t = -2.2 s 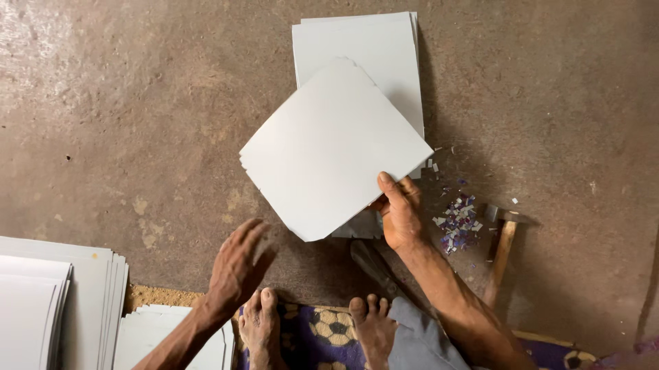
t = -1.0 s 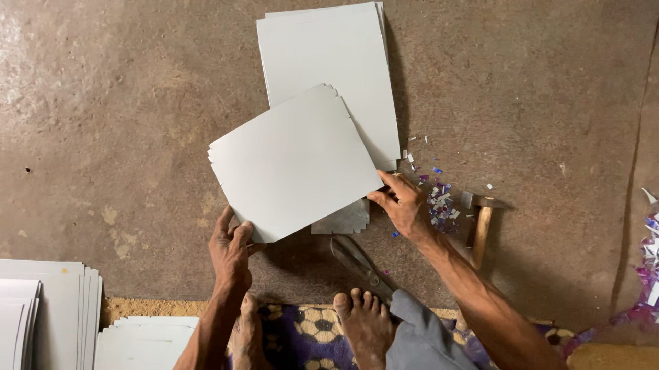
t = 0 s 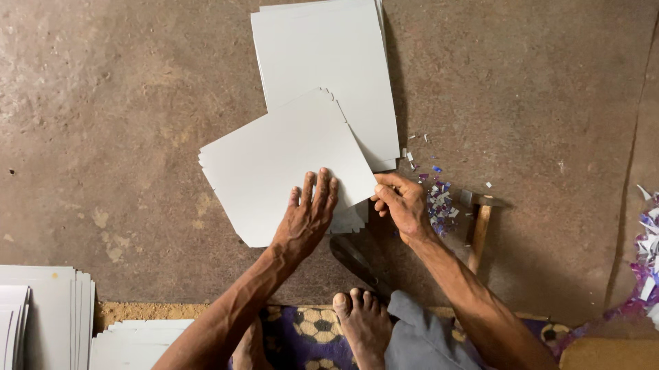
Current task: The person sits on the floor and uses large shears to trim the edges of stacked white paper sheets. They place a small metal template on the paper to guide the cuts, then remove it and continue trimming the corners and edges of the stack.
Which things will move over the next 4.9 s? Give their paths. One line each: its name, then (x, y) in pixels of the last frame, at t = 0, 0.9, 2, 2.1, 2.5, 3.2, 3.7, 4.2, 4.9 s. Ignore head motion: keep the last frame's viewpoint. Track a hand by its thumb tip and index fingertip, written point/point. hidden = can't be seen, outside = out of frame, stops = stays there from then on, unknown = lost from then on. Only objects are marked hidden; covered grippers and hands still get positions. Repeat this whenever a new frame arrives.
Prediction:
white sheets with notched corners: (285, 169) (296, 171) (300, 168) (301, 168) (305, 165) stops
large metal shears: (369, 275) (370, 276) (405, 231) (406, 233) (408, 230) (397, 197) (398, 198) (394, 198) (398, 192)
left hand: (314, 210)/(332, 179) (343, 207)/(349, 176) (345, 194)/(349, 166) (347, 191)/(351, 163) (357, 189)/(360, 156) (370, 190)/(376, 157) stops
right hand: (378, 187)/(373, 181) (339, 299)/(357, 292) (406, 286)/(407, 286) (410, 289)/(410, 289) (341, 309)/(357, 300) (397, 277)/(393, 259) (394, 278)/(390, 260) (381, 273)/(375, 258) (395, 262)/(397, 271)

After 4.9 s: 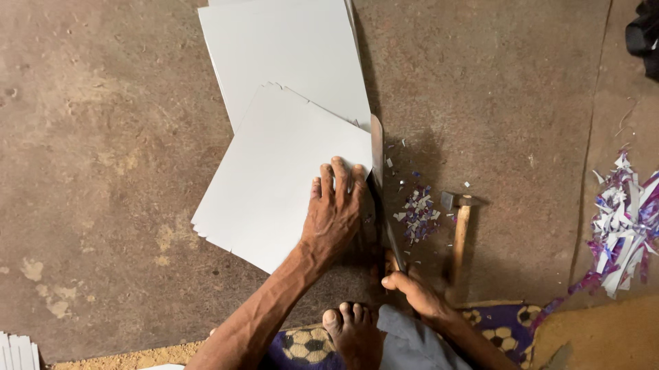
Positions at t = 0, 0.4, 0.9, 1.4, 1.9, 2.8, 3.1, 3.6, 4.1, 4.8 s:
white sheets with notched corners: (282, 178) (288, 176) (288, 176) (287, 174) (287, 174) (263, 193) stops
large metal shears: (381, 200) (371, 189) (370, 191) (378, 196) (372, 185) (377, 228) (376, 226) (376, 225) (375, 223) (372, 215)
left hand: (354, 198)/(354, 165) (357, 199)/(346, 177) (357, 200)/(348, 176) (358, 199)/(348, 178) (357, 197)/(349, 178) (339, 228)/(342, 198) (345, 211)/(353, 185) stops
right hand: (383, 271)/(385, 278) (345, 272)/(332, 269) (327, 279)/(322, 278) (367, 264)/(361, 257) (348, 256)/(337, 269) (394, 299)/(390, 294) (392, 300)/(385, 281) (384, 298)/(371, 268) (386, 300)/(374, 281) (385, 293)/(373, 271)

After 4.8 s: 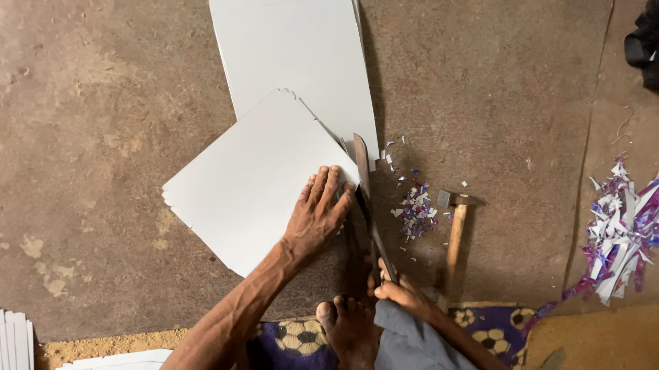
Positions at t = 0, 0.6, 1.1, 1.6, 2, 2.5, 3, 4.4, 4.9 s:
white sheets with notched corners: (263, 183) (258, 178) (257, 178) (258, 179) (257, 179) (258, 179) (257, 184) (252, 189) (246, 188)
large metal shears: (370, 211) (362, 213) (366, 213) (365, 208) (370, 205) (371, 200) (362, 201) (365, 256) (365, 256)
white corner offcut: hidden hidden hidden hidden hidden hidden (377, 156) (379, 115) (418, 45)
white corner offcut: hidden hidden hidden hidden hidden hidden (404, 88) (404, 88) (421, 48)
left hand: (342, 204)/(355, 180) (346, 205)/(351, 181) (340, 200)/(351, 182) (340, 207)/(350, 185) (339, 205)/(350, 185) (336, 207)/(350, 187) (340, 214)/(350, 188) (323, 227)/(335, 206) (326, 231)/(330, 203)
right hand: (379, 288)/(368, 267) (350, 302)/(344, 286) (376, 288)/(370, 278) (376, 286)/(368, 270) (394, 281)/(387, 269) (395, 274)/(386, 263) (364, 277)/(368, 273) (379, 113)/(384, 103) (402, 49)/(412, 40)

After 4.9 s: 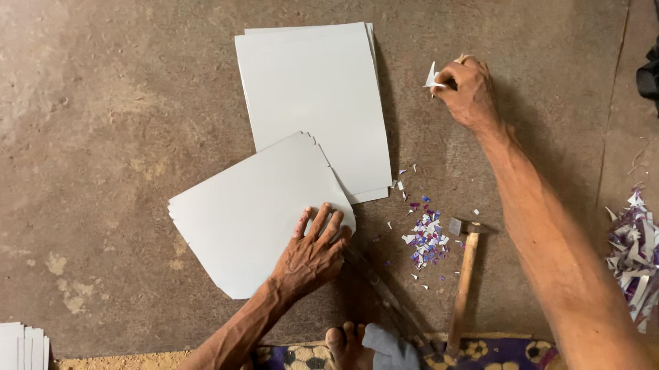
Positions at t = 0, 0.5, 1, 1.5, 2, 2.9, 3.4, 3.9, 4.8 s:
white sheets with notched corners: (263, 214) (270, 221) (264, 248) outside outside stops
large metal shears: (377, 285) (377, 285) (377, 285) (377, 285) (377, 285) (377, 285) (369, 268) (411, 275) (411, 273)
wooden-handled hammer: (464, 280) (464, 280) (464, 280) (447, 282) (474, 271) (502, 263) stops
batch of rectangular white sheets: (312, 113) (312, 113) (312, 113) (312, 113) (312, 113) (301, 121) (279, 134) (275, 134) (234, 138)
white corner offcut: (432, 80) (554, 176) hidden hidden hidden hidden hidden hidden hidden
white corner offcut: (435, 82) (557, 174) hidden hidden hidden hidden hidden hidden hidden
left hand: (339, 257)/(343, 229) (256, 187)/(237, 159) (217, 208)/(217, 193) (237, 352)/(230, 333) (246, 348)/(238, 314) (248, 165)/(248, 159) (228, 167)/(232, 168) (214, 167)/(220, 166) (187, 173)/(182, 171)
right hand: (417, 84)/(427, 76) (548, 177)/(555, 175) (553, 250)/(565, 241) (436, 235)/(459, 212) (457, 245)/(470, 229) (343, 188)/(367, 138) (358, 265)/(373, 234) (405, 288)/(417, 272) (349, 270)/(347, 249)

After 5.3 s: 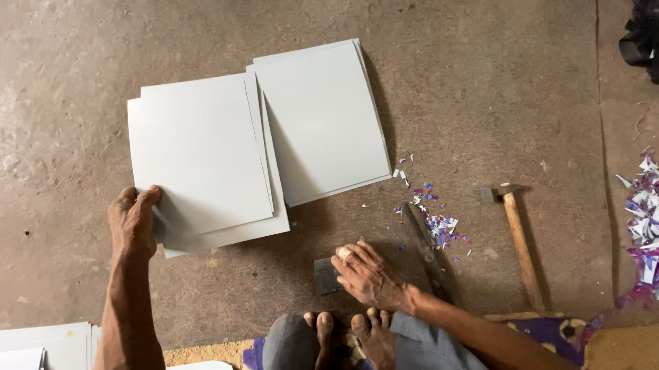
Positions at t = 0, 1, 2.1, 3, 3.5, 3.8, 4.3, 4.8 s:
batch of rectangular white sheets: (204, 162) (195, 178) (335, 225) (318, 221) (304, 164) (305, 161) stops
left hand: (156, 191)/(155, 193) (149, 208)/(148, 211) (249, 250)/(248, 241) (265, 248)/(263, 236) (274, 218)/(278, 227) (274, 233)/(264, 221) (288, 244)/(263, 218) (287, 240)/(263, 213)
right hand: (337, 279)/(331, 254) (334, 244)/(330, 224) (380, 217)/(380, 211) (366, 215)/(367, 205) (372, 204)/(371, 205) (375, 203)/(376, 190) (368, 215)/(378, 189) (364, 211)/(374, 183)

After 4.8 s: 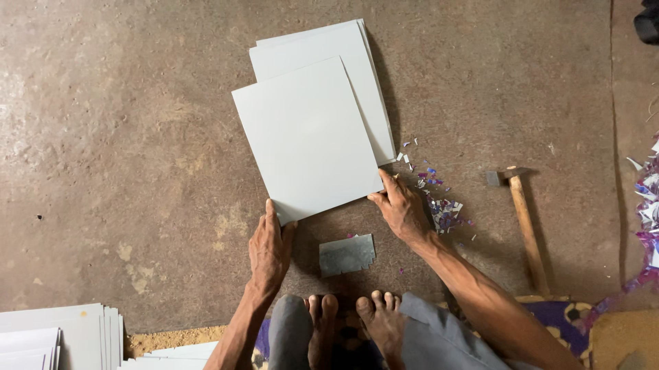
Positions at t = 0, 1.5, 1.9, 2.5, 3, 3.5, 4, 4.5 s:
small notched metal template: (347, 255) (158, 265) (141, 238) (342, 165) (354, 179) (354, 182) stops
left hand: (292, 223)/(268, 196) (95, 288)/(108, 271) (55, 233)/(80, 201) (322, 153)/(333, 146) (352, 201)/(350, 177) (351, 206)/(352, 190) (349, 204)/(349, 198) (361, 211)/(372, 210)
right hand: (368, 194)/(378, 167) (364, 199)/(377, 168) (363, 191)/(377, 162) (365, 193)/(376, 166) (367, 189)/(377, 159) (369, 191)/(378, 167) (370, 180)/(375, 161) (382, 178)/(383, 175)

